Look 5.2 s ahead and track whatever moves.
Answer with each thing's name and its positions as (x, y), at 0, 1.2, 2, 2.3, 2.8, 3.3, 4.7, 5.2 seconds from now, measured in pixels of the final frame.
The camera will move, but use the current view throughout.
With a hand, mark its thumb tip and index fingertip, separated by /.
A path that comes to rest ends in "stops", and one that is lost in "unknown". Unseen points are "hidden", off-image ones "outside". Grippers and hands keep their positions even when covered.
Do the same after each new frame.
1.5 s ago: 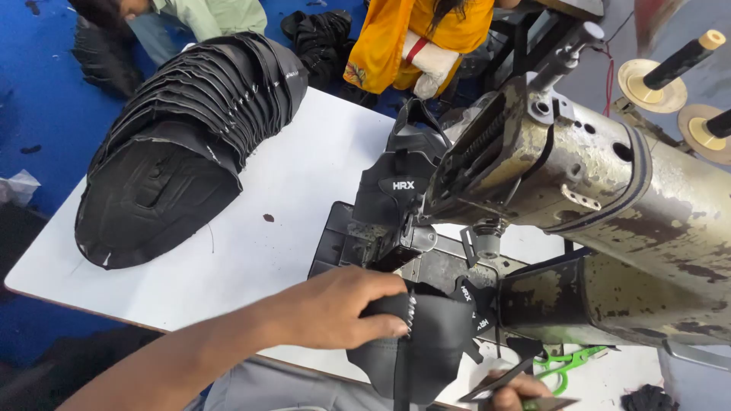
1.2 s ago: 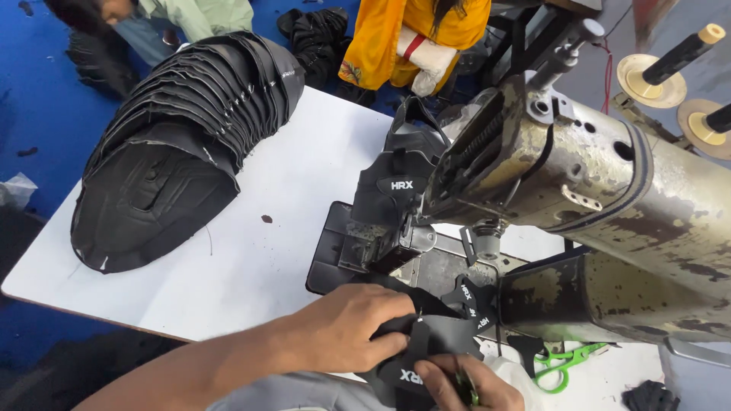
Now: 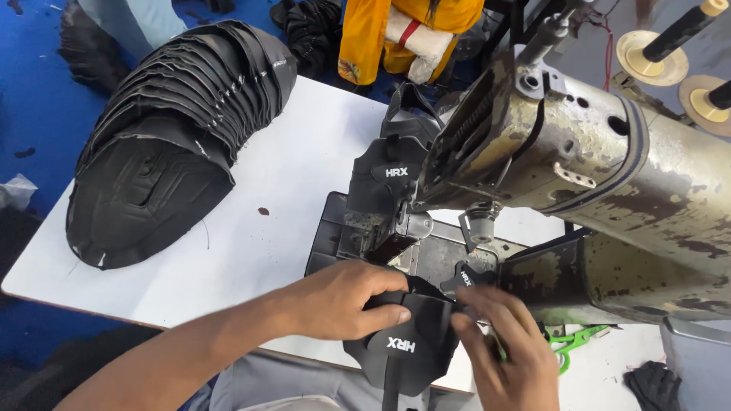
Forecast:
black shoe upper: (405, 337) (392, 322) (392, 247) (393, 241) (389, 238) (376, 235) (379, 238) (377, 231)
black HRX logo patch: (401, 342) (392, 328) (386, 251) (387, 246) (384, 241) (371, 225) (374, 210) (376, 200)
green thread snips: (493, 342) (454, 310) (442, 226) (443, 222) (444, 222) (424, 231) (427, 245) (428, 232)
left hand: (406, 317)/(394, 305) (392, 300)/(384, 295) (384, 225)/(381, 233) (385, 222)/(383, 228) (373, 226)/(382, 216) (369, 207)/(375, 205) (376, 224)/(375, 181) (378, 214)/(382, 179)
right hand: (468, 313)/(470, 297) (405, 317)/(440, 298) (405, 246)/(429, 214) (406, 241)/(421, 214) (403, 237)/(418, 219) (405, 249)/(397, 227) (409, 228)/(423, 234) (415, 216)/(431, 220)

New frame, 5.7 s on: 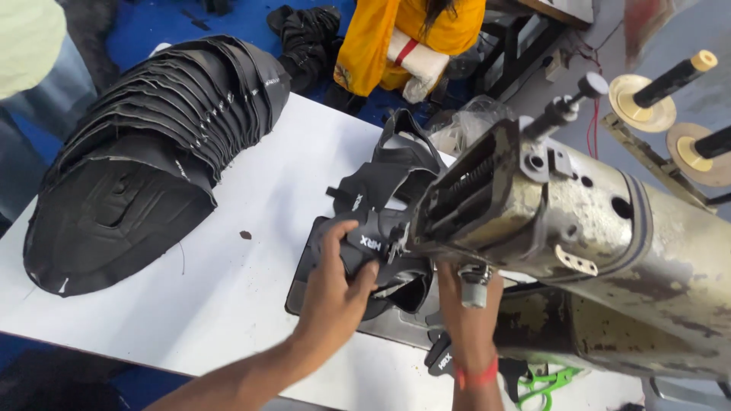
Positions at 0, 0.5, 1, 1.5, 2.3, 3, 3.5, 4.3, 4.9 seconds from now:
black shoe upper: (377, 260) (378, 254) (360, 288) (370, 297) (370, 297) (383, 296) (389, 292) (384, 292) (382, 291)
black HRX logo patch: (370, 242) (374, 239) (368, 255) (378, 275) (384, 280) (388, 283) (389, 279) stops
black shoe upper: (383, 191) (383, 191) (383, 192) (344, 205) (323, 186) (333, 109) hidden hidden hidden
green thread snips: (434, 281) (436, 289) hidden hidden hidden hidden (433, 329) (435, 292) (443, 291)
left hand: (373, 266)/(354, 226) (375, 264)/(358, 223) (362, 231)/(344, 196) (326, 249)/(309, 237) (317, 265)/(298, 255) (325, 240)/(302, 175) (390, 305)/(383, 256) (385, 286)/(379, 255) (377, 282)/(377, 254)
right hand: (435, 256)/(431, 248) (414, 272)/(423, 265) (432, 269)/(449, 263) (482, 321)/(471, 318) (353, 261)/(378, 262) (465, 313)/(470, 298) (450, 288)/(447, 273) (404, 284)/(419, 292) (405, 289)/(409, 285)

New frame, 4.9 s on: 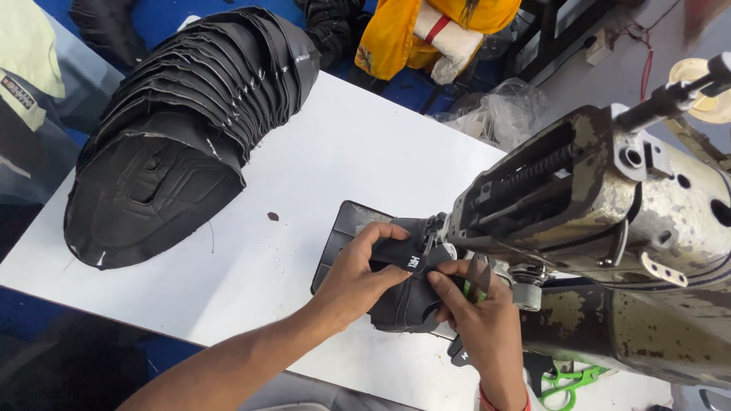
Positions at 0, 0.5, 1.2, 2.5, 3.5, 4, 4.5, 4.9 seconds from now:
black shoe upper: (407, 277) (408, 276) (405, 270) (408, 263) (403, 259) (405, 244) (409, 239) (415, 236)
black HRX logo patch: (412, 263) (412, 261) (413, 259) (413, 258) (411, 255) (411, 242) (415, 238) (417, 233)
green thread snips: (475, 281) (476, 278) (475, 275) (490, 278) (481, 276) (478, 267) (448, 324) (418, 330)
left hand: (407, 270)/(405, 240) (415, 264)/(404, 240) (412, 264)/(416, 251) (416, 266)/(417, 248) (411, 257)/(414, 232) (416, 254)/(412, 216) (412, 257)/(406, 204) (416, 255)/(405, 197)
right hand: (435, 278)/(438, 273) (440, 271)/(438, 272) (435, 273)/(438, 271) (448, 273)/(450, 269) (443, 266)/(448, 249) (447, 257)/(443, 255) (413, 300)/(438, 276) (406, 300)/(428, 272)

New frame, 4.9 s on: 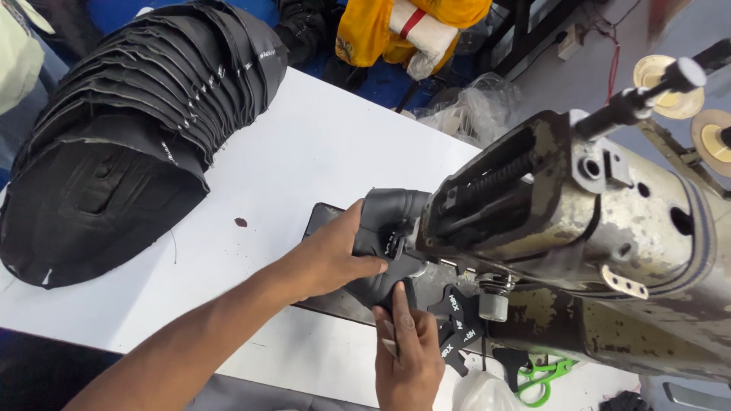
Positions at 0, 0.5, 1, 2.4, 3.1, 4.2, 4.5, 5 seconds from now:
black shoe upper: (388, 245) (383, 237) (374, 237) (364, 270) (365, 271) (377, 240) (374, 228) (384, 237)
black HRX logo patch: (392, 242) (391, 228) (383, 231) (369, 260) (374, 261) hidden hidden (411, 224)
green thread snips: (389, 346) (405, 314) (427, 299) (414, 332) (416, 323) (426, 303) (425, 290) (418, 333)
left hand: (385, 269)/(374, 208) (384, 252)/(382, 198) (386, 259)/(368, 217) (368, 237)/(360, 210) (374, 274)/(381, 233) (396, 228)/(407, 218) (397, 221)/(413, 212) (432, 180)/(423, 182)
right hand: (377, 314)/(399, 286) (395, 295)/(408, 261) (414, 289)/(417, 251) (413, 309)/(411, 275) (429, 309)/(413, 267) (435, 282)/(433, 256) (429, 292)/(433, 257) (434, 319)/(441, 297)

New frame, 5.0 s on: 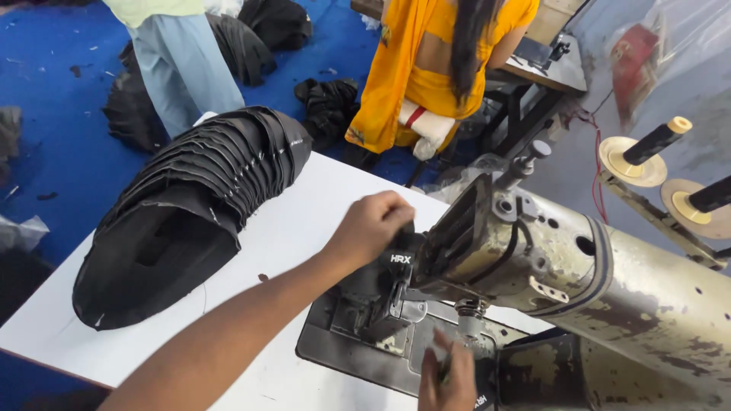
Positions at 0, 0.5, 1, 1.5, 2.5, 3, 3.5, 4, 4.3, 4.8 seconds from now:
black shoe upper: (379, 272) (374, 253) stops
green thread snips: (415, 369) (414, 406) (458, 359) (500, 371) (454, 383) (467, 404) (470, 396) (464, 395) stops
stack of black shoe uppers: (191, 208) (191, 208) (191, 208) (191, 208) (191, 208) (191, 208) (191, 208) (191, 208) (188, 210) (186, 189)
black shoe upper: (152, 266) (152, 266) (152, 266) (152, 266) (106, 298) (320, 368) (317, 362) (314, 310) stops
black HRX logo patch: hidden (451, 400) (451, 400) (451, 400) (420, 368) (435, 381) (440, 380) (432, 380) stops
left hand: (415, 220)/(409, 223) (329, 285)/(330, 279) (308, 393)/(309, 384) (96, 272)/(51, 260) (33, 281)/(30, 259) (334, 406)/(338, 348) outside (211, 307)/(216, 296) (148, 293)/(120, 282) (99, 220)/(83, 198)
right hand: (429, 354)/(435, 333) (403, 384)/(397, 377) (459, 358)/(465, 356) (487, 354)/(490, 355) (433, 373)/(448, 369) (442, 386)/(449, 375) (447, 382)/(453, 377) (440, 379)/(443, 374) stops

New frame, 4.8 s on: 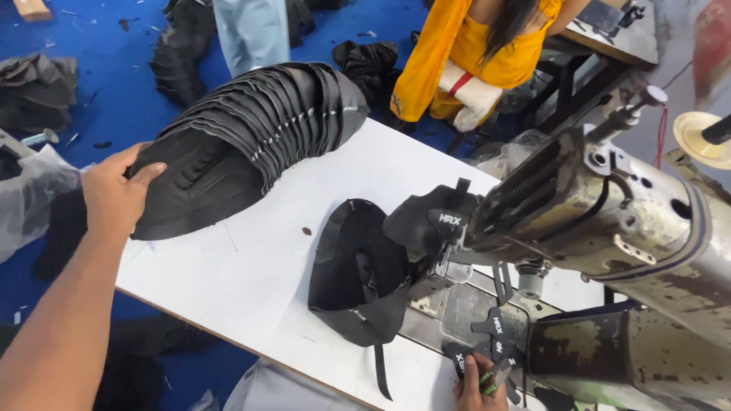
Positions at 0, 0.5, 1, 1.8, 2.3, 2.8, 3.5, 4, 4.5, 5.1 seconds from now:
green thread snips: (495, 378) (491, 381) (498, 387) outside outside (497, 410) (512, 374) (512, 372) (501, 373) (485, 307)
black shoe upper: (359, 274) (359, 274) (361, 296) (448, 374) (448, 376) (445, 377) (442, 381) (445, 378) (432, 379) (424, 320)
black HRX logo patch: (461, 361) (463, 357) (458, 373) (525, 403) outside outside (447, 384) (445, 380) (433, 383) (425, 314)
left hand: (166, 167)/(153, 145) (262, 241)/(249, 215) (357, 329)/(360, 316) (439, 393)/(431, 367) (448, 391)/(449, 374) (456, 396)/(446, 380) (453, 359)/(436, 351) (452, 360)/(437, 352) (442, 360)/(426, 351) (430, 290)/(423, 289)
right hand: (469, 359)/(472, 357) (471, 363)/(499, 355) (476, 371)/(481, 372) (556, 409)/(565, 401) (454, 405)/(499, 376) (451, 402)/(493, 372) (459, 382)/(484, 354) (456, 378)/(486, 361) (452, 383)/(473, 356) (442, 309)/(473, 286)

